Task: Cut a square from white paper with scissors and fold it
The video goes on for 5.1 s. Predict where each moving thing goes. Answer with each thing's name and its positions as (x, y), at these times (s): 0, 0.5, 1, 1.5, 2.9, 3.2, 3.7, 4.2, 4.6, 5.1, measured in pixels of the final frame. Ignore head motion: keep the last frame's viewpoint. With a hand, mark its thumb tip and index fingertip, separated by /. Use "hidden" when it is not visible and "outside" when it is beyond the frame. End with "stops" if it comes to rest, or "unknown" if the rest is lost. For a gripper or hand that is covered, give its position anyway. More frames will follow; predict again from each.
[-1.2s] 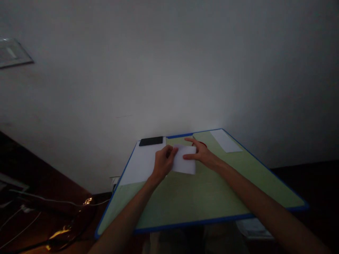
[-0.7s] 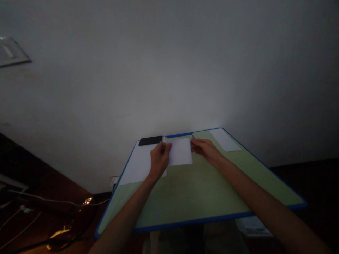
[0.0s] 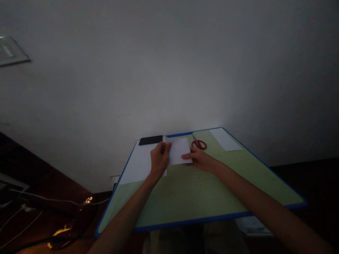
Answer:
folded white paper: (179, 151) (177, 149) (175, 148) (180, 139) (183, 136) (181, 138) (180, 138) (182, 139) (184, 146) (190, 151)
left hand: (170, 144)/(169, 150) (168, 142)/(167, 149) (166, 142)/(166, 148) (176, 146)/(173, 152) (185, 152)/(185, 155) (187, 155)/(189, 160) (186, 154)/(189, 159) (186, 155)/(190, 161) (176, 146)/(178, 149) (183, 151)/(180, 160)
right hand: (182, 157)/(180, 153) (182, 155)/(185, 158) (181, 152)/(188, 157) (186, 145)/(188, 148) (184, 147)/(185, 152) (182, 149)/(183, 155) (185, 143)/(187, 157) (195, 135)/(190, 141) (192, 138)/(194, 149) (197, 134)/(198, 146)

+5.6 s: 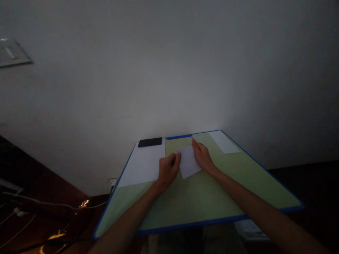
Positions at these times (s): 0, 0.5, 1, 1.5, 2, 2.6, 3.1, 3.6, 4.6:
folded white paper: (189, 162) (188, 160) (188, 159) (185, 156) (182, 164) (183, 170) (183, 163) (183, 163) (185, 170)
left hand: (181, 154)/(177, 166) (181, 154)/(177, 165) (180, 152)/(177, 163) (177, 149)/(174, 160) (172, 147)/(176, 152) (180, 155)/(179, 158) (177, 152)/(177, 155) (177, 151)/(177, 154) (181, 157)/(181, 160)
right hand: (193, 139)/(193, 150) (197, 139)/(194, 150) (196, 139)/(193, 148) (195, 140)/(192, 150) (184, 151)/(186, 156) (183, 153)/(186, 160) (195, 149)/(193, 150) (198, 145)/(198, 145) (182, 157)/(182, 157)

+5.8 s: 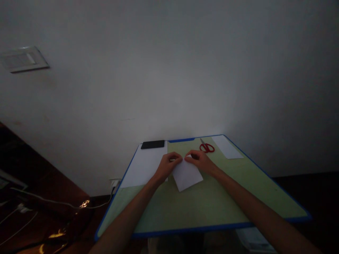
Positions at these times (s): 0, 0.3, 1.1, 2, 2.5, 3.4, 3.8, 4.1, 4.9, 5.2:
folded white paper: (187, 174) (186, 174) (189, 174) (196, 155) (185, 165) (179, 158) (180, 162) (185, 152) (188, 162) (188, 164)
left hand: (183, 159)/(182, 161) (181, 160)/(181, 162) (179, 162)/(179, 164) (176, 152)/(177, 154) (177, 153)/(175, 157) (170, 150)/(170, 152) (174, 152)/(174, 154) (173, 148)/(183, 156) (182, 155)/(181, 158) (181, 153)/(181, 159)
right hand: (186, 158)/(186, 160) (184, 160)/(184, 161) (185, 159)/(185, 160) (199, 144)/(199, 145) (191, 152)/(190, 156) (190, 155)/(186, 143) (189, 156)/(186, 151) (191, 149)/(191, 150) (189, 153)/(189, 147) (189, 153)/(186, 151)

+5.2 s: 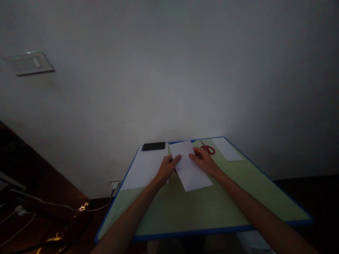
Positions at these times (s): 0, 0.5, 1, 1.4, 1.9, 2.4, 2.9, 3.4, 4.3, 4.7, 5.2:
folded white paper: (189, 166) (189, 165) (183, 163) (186, 167) (186, 168) (189, 169) (190, 170) (189, 170) (192, 178) (190, 176) (191, 174)
left hand: (182, 155)/(182, 161) (181, 155)/(181, 161) (177, 152)/(177, 153) (183, 157)/(182, 154) (184, 159)/(184, 157) (171, 148)/(182, 155) (185, 162)/(183, 156) (185, 162)/(182, 155) (187, 162)/(186, 159) (186, 160)/(184, 157) (186, 163)/(185, 156)
right hand: (190, 155)/(187, 153) (191, 154)/(189, 145) (190, 156)/(188, 148) (190, 155)/(188, 148) (191, 155)/(189, 150) (195, 158)/(186, 155) (192, 153)/(187, 150) (189, 159)/(186, 153) (186, 164)/(183, 153) (187, 162)/(184, 155) (189, 157)/(187, 154)

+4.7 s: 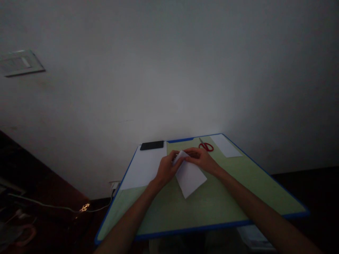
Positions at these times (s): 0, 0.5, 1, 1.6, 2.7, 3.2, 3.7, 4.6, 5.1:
folded white paper: (189, 174) (190, 172) (186, 163) (186, 159) (189, 168) (188, 167) (188, 168) (192, 176) (192, 177)
left hand: (184, 159)/(182, 156) (185, 161)/(183, 154) (180, 154)/(174, 149) (178, 151)/(172, 147) (181, 156)/(176, 150) (180, 157)/(178, 152) (182, 157)/(179, 153) (186, 163)/(185, 161) (186, 164)/(184, 163)
right hand: (185, 160)/(182, 153) (187, 156)/(185, 152) (192, 153)/(190, 141) (192, 152)/(191, 142) (188, 156)/(184, 147) (189, 157)/(184, 148) (189, 159)/(185, 150) (185, 157)/(184, 158) (186, 156)/(185, 156)

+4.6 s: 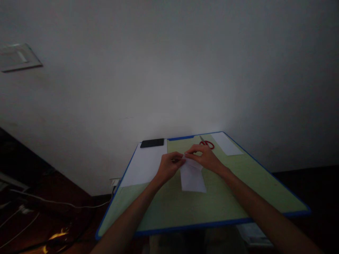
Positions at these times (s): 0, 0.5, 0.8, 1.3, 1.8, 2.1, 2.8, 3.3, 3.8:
folded white paper: (192, 174) (192, 175) (192, 175) (189, 167) (187, 161) (188, 167) (196, 169) (200, 179) (201, 180)
left hand: (187, 161)/(185, 159) (186, 162)/(185, 161) (186, 162)/(184, 160) (184, 158)/(179, 155) (180, 154)/(176, 152) (181, 155)/(178, 148) (183, 155)/(180, 157) (188, 162)/(184, 165) (188, 161)/(184, 164)
right hand: (186, 155)/(185, 156) (187, 154)/(185, 154) (186, 155)/(185, 154) (189, 159)/(188, 154) (192, 153)/(191, 143) (191, 155)/(189, 145) (190, 155)/(188, 143) (191, 163)/(185, 151) (191, 165)/(184, 151)

